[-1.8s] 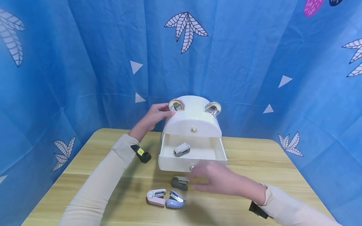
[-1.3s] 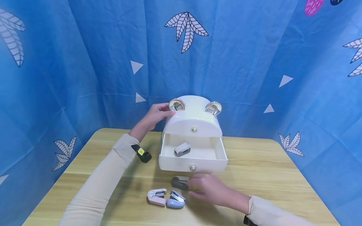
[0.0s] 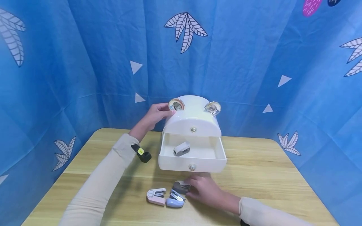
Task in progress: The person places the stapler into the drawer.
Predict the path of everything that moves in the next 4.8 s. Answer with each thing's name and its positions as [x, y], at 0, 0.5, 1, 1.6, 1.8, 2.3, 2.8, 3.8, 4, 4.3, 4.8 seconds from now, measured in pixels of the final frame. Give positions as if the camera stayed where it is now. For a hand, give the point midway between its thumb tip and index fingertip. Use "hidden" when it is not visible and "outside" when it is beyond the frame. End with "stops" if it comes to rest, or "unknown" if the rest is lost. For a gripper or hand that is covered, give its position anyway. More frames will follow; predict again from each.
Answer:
dark gray mini stapler: [182, 187] [193, 196] [203, 201] [208, 185] [210, 172] [212, 148] [208, 147] [199, 154] stops
right hand: [183, 189] [196, 198] [206, 202] [207, 184] [210, 169] [214, 144] [209, 143] [198, 152] [201, 151] [204, 151] [201, 149]

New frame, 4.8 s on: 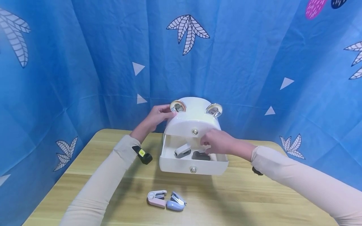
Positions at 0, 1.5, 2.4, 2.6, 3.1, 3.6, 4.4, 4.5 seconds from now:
white rectangular drawer with pearl knob: [193, 158] [193, 158] [194, 156] [193, 155] [193, 149] [192, 146] stops
right hand: [202, 151] [188, 179] [190, 176] [189, 174] [189, 163] [189, 155] [188, 151] [189, 152]

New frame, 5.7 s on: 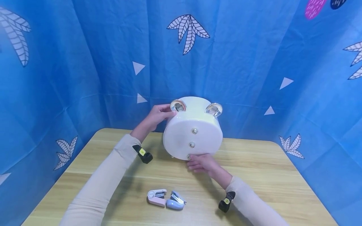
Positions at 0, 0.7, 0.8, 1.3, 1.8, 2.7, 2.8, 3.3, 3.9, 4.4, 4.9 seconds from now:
blue mini stapler: [176, 201] [176, 201] [176, 201] [176, 201] [176, 201] [176, 201] [176, 201] [175, 201] [175, 200] [192, 165] [207, 161]
white curved drawer with pearl knob: [189, 156] [190, 155] [190, 155] [190, 158] [190, 165] [191, 168] stops
right hand: [186, 158] [186, 159] [186, 159] [186, 167] [185, 180] [183, 201] [183, 203] [173, 205] [175, 202] [188, 169] [205, 163]

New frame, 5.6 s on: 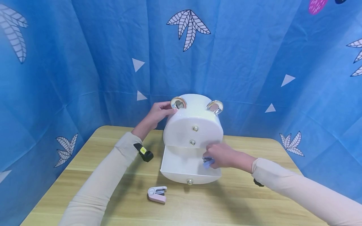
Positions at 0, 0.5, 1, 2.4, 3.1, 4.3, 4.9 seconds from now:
blue mini stapler: [208, 162] [209, 163] [184, 167] stops
right hand: [208, 164] [208, 165] [204, 164] [161, 180] [150, 194] [151, 198] [159, 188]

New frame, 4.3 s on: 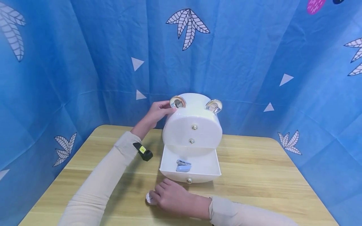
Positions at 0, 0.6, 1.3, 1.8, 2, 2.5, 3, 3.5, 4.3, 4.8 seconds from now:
pink and white mini stapler: [152, 198] [158, 187] [192, 156] [200, 157] [200, 157] [200, 158] [199, 160] [198, 162] [196, 163] hidden
right hand: [151, 197] [158, 187] [191, 158] [199, 157] [200, 158] [200, 159] [200, 160] [197, 162] [191, 162] [187, 171]

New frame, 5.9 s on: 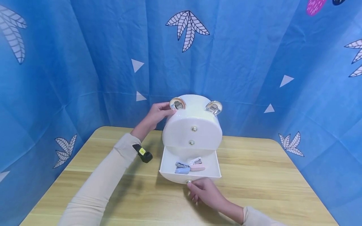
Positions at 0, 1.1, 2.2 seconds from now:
white curved drawer with pearl knob: [190, 166] [191, 162] [191, 153]
right hand: [184, 191] [186, 178] [185, 161]

